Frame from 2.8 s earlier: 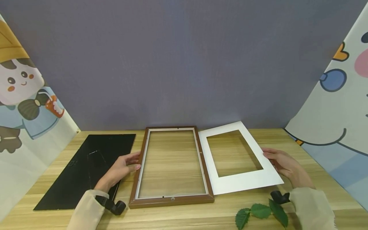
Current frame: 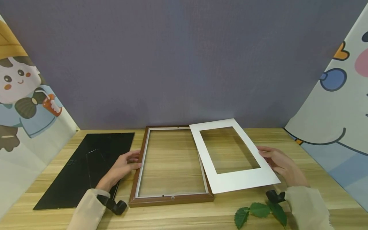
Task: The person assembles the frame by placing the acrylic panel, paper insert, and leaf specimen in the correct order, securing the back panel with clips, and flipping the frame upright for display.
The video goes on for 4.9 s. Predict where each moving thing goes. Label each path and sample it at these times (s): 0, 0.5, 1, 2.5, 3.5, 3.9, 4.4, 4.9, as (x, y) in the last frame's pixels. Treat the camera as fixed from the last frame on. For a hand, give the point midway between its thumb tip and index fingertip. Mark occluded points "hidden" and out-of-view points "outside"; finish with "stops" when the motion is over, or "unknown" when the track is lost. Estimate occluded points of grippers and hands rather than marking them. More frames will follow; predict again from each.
brown wooden picture frame: (171, 164) (171, 163) (176, 164) (181, 166) (181, 165) (181, 166) (183, 167) (185, 168)
white paper mat insert: (231, 154) (226, 155) (224, 155) (215, 157) (207, 157) (205, 157) (202, 158) (200, 159)
left hand: (141, 158) (141, 158) (147, 159) (150, 161) (151, 161) (150, 161) (152, 163) (154, 165)
right hand: (258, 150) (254, 151) (250, 151) (243, 151) (236, 151) (234, 151) (232, 152) (230, 153)

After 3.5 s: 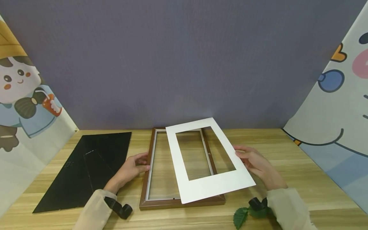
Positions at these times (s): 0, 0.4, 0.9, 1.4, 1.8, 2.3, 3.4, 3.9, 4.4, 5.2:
white paper mat insert: (206, 157) (204, 157) (201, 158) (199, 159) (197, 159) (196, 160) (192, 159) (191, 160) (189, 161) (187, 162)
right hand: (235, 151) (233, 151) (231, 152) (229, 153) (226, 154) (225, 154) (221, 156) (220, 158) (219, 160) (216, 161)

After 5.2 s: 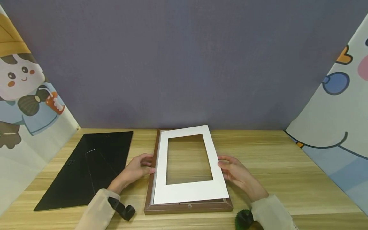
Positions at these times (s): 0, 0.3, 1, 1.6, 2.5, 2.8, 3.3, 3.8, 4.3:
right hand: (218, 162) (217, 163) (216, 162) (216, 163) (215, 165) (215, 166) (215, 166) (215, 169) (215, 170)

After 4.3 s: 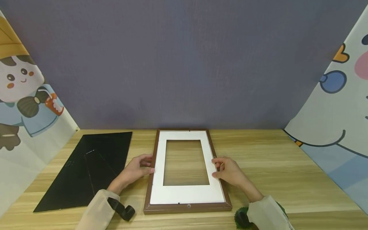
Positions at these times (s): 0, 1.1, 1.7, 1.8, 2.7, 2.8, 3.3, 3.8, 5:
right hand: (214, 170) (215, 169) (220, 163) (221, 162) (236, 168) (239, 169) (247, 177) (257, 183) (279, 204)

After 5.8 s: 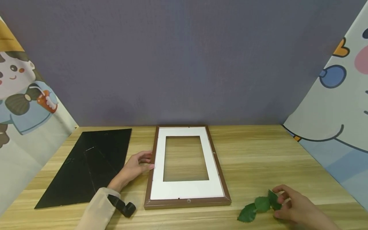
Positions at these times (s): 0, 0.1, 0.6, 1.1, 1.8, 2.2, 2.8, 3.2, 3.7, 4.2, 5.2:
green leaf: (274, 200) (273, 199) (272, 196) (270, 196) (256, 187) (252, 182) (246, 177) (243, 174) (240, 171) (235, 167) (228, 157)
right hand: (276, 205) (275, 204) (275, 201) (274, 202) (270, 196) (267, 192) (261, 186) (258, 184) (254, 182) (247, 180) (237, 170)

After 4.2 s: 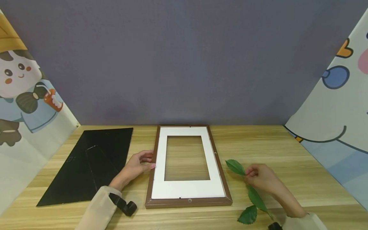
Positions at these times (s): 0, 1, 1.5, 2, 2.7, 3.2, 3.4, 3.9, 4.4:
green leaf: (235, 167) (228, 157) (223, 153) (219, 151) (207, 148) (200, 145) (199, 144) (194, 141) (190, 141)
right hand: (247, 180) (238, 170) (231, 168) (228, 163) (220, 158) (213, 154) (212, 152) (206, 148) (201, 148)

